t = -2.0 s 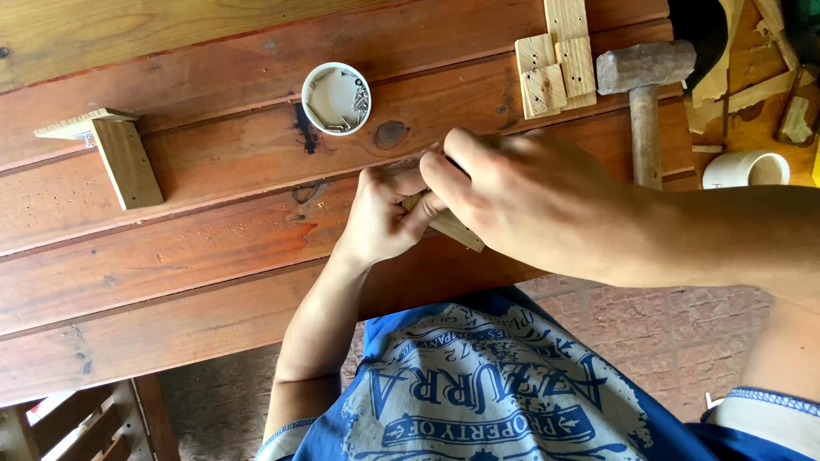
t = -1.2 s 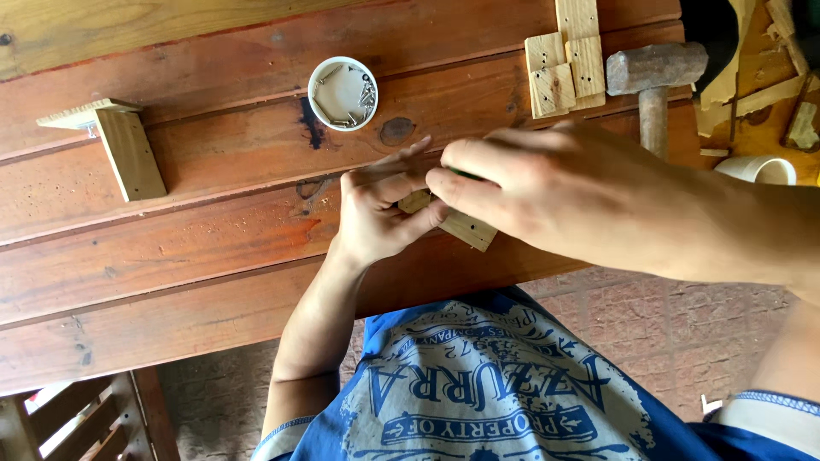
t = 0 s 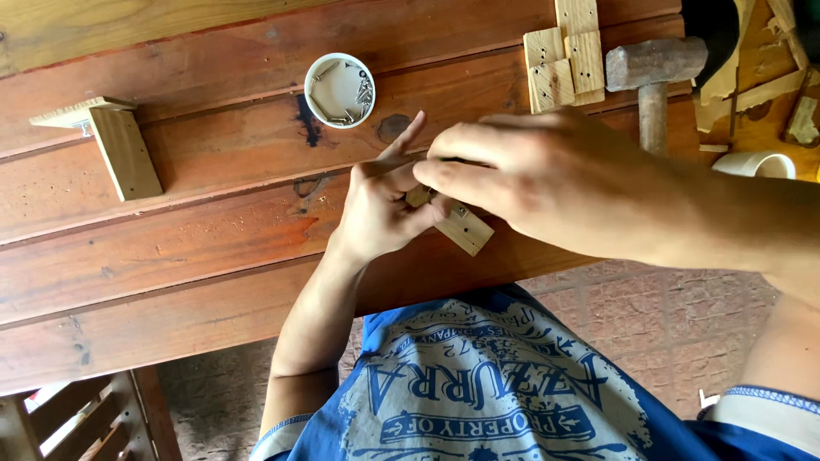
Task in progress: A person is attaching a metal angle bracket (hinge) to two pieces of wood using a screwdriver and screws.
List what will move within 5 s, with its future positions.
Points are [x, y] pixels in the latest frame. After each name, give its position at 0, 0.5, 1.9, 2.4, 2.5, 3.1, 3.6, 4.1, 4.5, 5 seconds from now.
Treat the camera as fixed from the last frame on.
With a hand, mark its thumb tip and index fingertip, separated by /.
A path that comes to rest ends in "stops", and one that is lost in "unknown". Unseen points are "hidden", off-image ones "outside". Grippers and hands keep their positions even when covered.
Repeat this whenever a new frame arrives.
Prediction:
two wood pieces joined by a metal angle bracket: [442, 213] [442, 218] hidden [478, 247] [453, 220] [448, 218] [434, 208] [444, 216] [431, 211] [439, 216]
left hand: [450, 187]/[439, 189] [453, 194]/[449, 165] [441, 212]/[442, 180] [447, 193]/[445, 174] [450, 194]/[448, 177] [459, 194]/[453, 189] [469, 220]/[462, 189] [454, 203]/[464, 188] [451, 205]/[443, 202] [446, 200]/[450, 203]
right hand: [484, 178]/[427, 162] [415, 192]/[462, 148] [358, 284]/[310, 85] [378, 307]/[260, 125] [382, 283]/[280, 145] [487, 191]/[455, 190] [470, 192]/[476, 180] [500, 178]/[476, 175] [427, 209]/[476, 168] [477, 172]/[449, 173]

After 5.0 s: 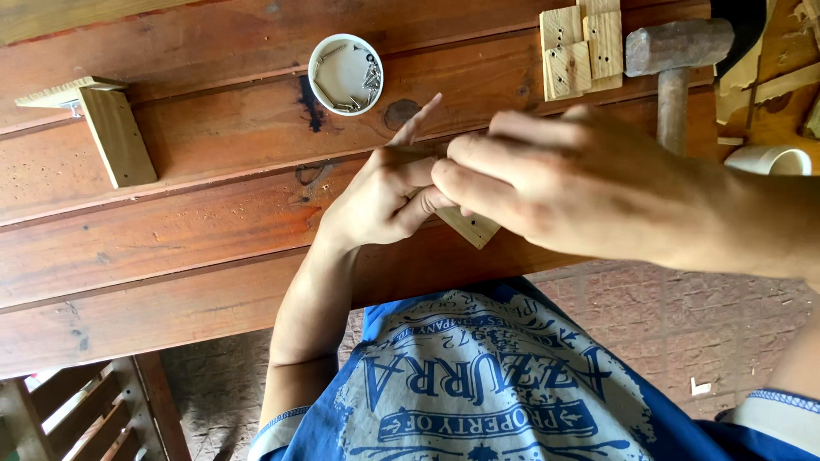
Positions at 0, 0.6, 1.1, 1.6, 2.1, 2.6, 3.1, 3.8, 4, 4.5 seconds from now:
two wood pieces joined by a metal angle bracket: [448, 214] [441, 191] hidden hidden hidden hidden hidden hidden hidden [432, 195]
left hand: [458, 197]/[460, 199] [474, 207]/[465, 191] [460, 209]/[437, 225] [471, 220]/[467, 211] [462, 208]/[411, 217] [469, 216]/[451, 204] [476, 225]/[444, 221] [465, 215]/[429, 220] [451, 203]/[399, 212] [477, 209]/[450, 211]
right hand: [491, 169]/[463, 169] [453, 194]/[449, 173] [436, 285]/[499, 247] [406, 239]/[458, 250] [446, 288]/[494, 245] [447, 181]/[452, 220] [483, 290]/[507, 234] [500, 295]/[504, 233] [423, 260]/[466, 217] [486, 149]/[464, 197]

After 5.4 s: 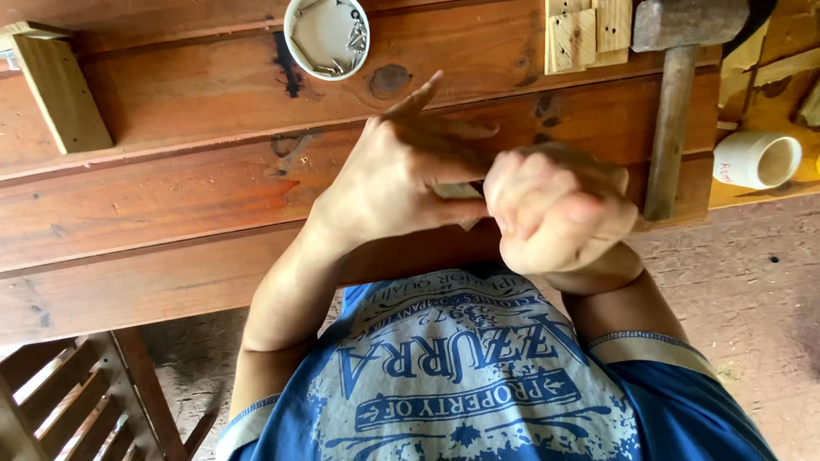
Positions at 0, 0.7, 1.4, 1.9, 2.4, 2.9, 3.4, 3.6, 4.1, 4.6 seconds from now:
two wood pieces joined by a metal angle bracket: [455, 192] [415, 187] [419, 194] [414, 192] [408, 189] [416, 234] [417, 174] [413, 155] stops
screwdriver with black and green handle: hidden hidden hidden hidden [429, 186] [496, 196] [576, 224] [617, 225] [606, 201] [634, 180]
left hand: [493, 201]/[489, 187] [457, 208]/[436, 197] [463, 222]/[432, 215] [462, 217]/[407, 208] [453, 223]/[459, 186] [352, 120]/[343, 70] [308, 152]/[338, 97] [323, 170]/[328, 108] [580, 219]/[576, 210] [586, 183]/[586, 172]
right hand: [574, 190]/[535, 234] [428, 180]/[458, 234] [430, 213]/[479, 248] [458, 308]/[484, 243] [458, 265]/[433, 255] [434, 219]/[465, 216] [662, 270]/[639, 293] [575, 309]/[590, 302] [567, 278]/[573, 268] [628, 224]/[628, 231]

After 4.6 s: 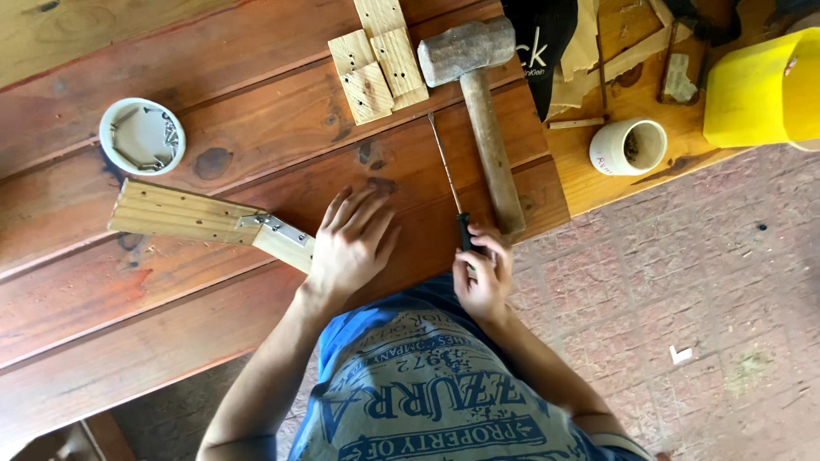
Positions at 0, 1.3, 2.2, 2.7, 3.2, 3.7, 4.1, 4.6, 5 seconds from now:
two wood pieces joined by a metal angle bracket: [220, 224] [250, 220] [240, 223] [238, 217] [231, 212] [234, 213] [220, 215] [236, 207] [237, 208]
screwdriver with black and green handle: [457, 205] [435, 208] stops
left hand: [397, 219]/[392, 210] [230, 234]/[208, 225] [212, 249]/[169, 241] [200, 248]/[186, 236] [212, 234]/[210, 221] [215, 236]/[213, 230] [219, 238]/[212, 230] [220, 234]/[216, 225] [223, 234]/[219, 226]
right hand: [460, 248]/[459, 255] [314, 243]/[295, 220] [299, 237]/[289, 236] [298, 231]/[287, 231] [286, 230]/[277, 229] [290, 231]/[279, 220] [232, 222]/[224, 215] [150, 150]/[157, 155] [177, 148]/[189, 162]

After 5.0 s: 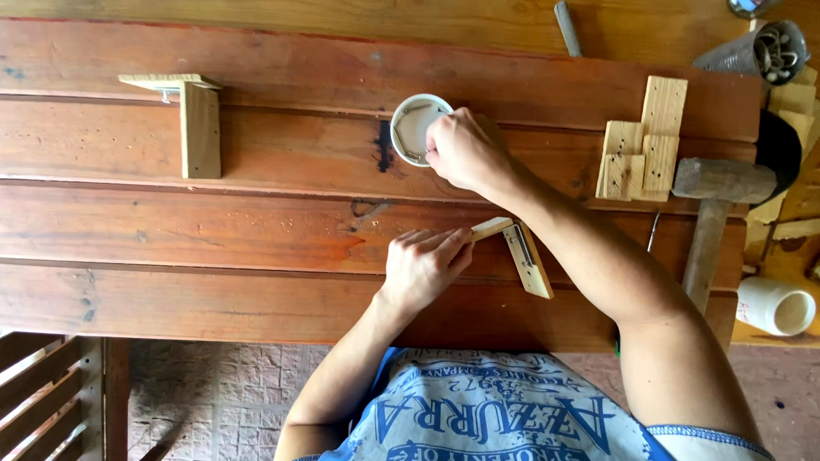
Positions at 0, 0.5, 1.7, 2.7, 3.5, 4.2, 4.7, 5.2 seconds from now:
two wood pieces joined by a metal angle bracket: [502, 232] [494, 233] [515, 226] [532, 227] [613, 232] [498, 218] [498, 219] [505, 223]
screwdriver with black and green handle: [648, 247] [648, 247] [648, 247] [648, 247] [699, 316] [545, 323] [537, 320] [543, 326]
small metal screw: hidden hidden [498, 251] [500, 241] [578, 241] [468, 233] [468, 235] [474, 238]
left hand: [470, 245]/[468, 236] [469, 247]/[467, 236] [479, 245]/[474, 232] [487, 240]/[489, 229] [564, 239]/[574, 227] [455, 233]/[454, 225] [450, 232]/[454, 225] [462, 238]/[462, 228]
right hand: [437, 146]/[447, 164] [511, 215]/[499, 208] [501, 254]/[497, 255] [505, 258]/[498, 269] [646, 322]/[673, 317] [543, 335]/[543, 323] [535, 330]/[539, 318] [540, 336]/[546, 326]

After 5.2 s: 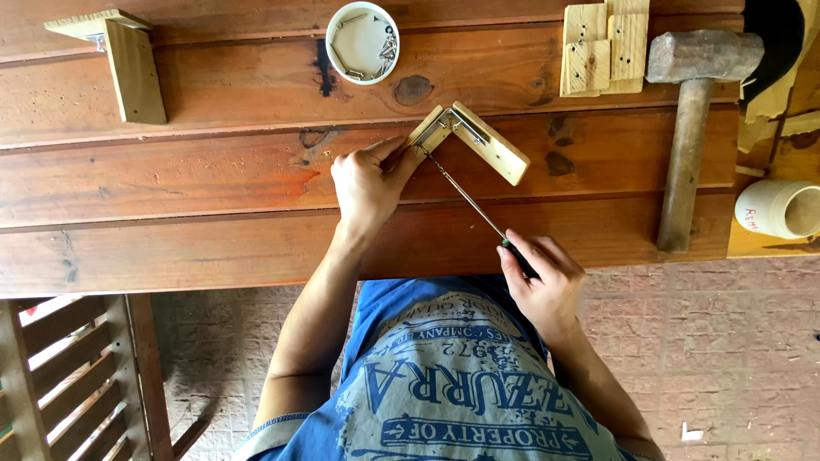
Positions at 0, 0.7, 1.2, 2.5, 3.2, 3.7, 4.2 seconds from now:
right hand: [502, 246]/[505, 232] [510, 257]/[512, 247] [509, 250]/[508, 235] [509, 246]/[506, 244] [507, 250]/[520, 246] [515, 247]/[515, 255] [515, 244]/[507, 251]

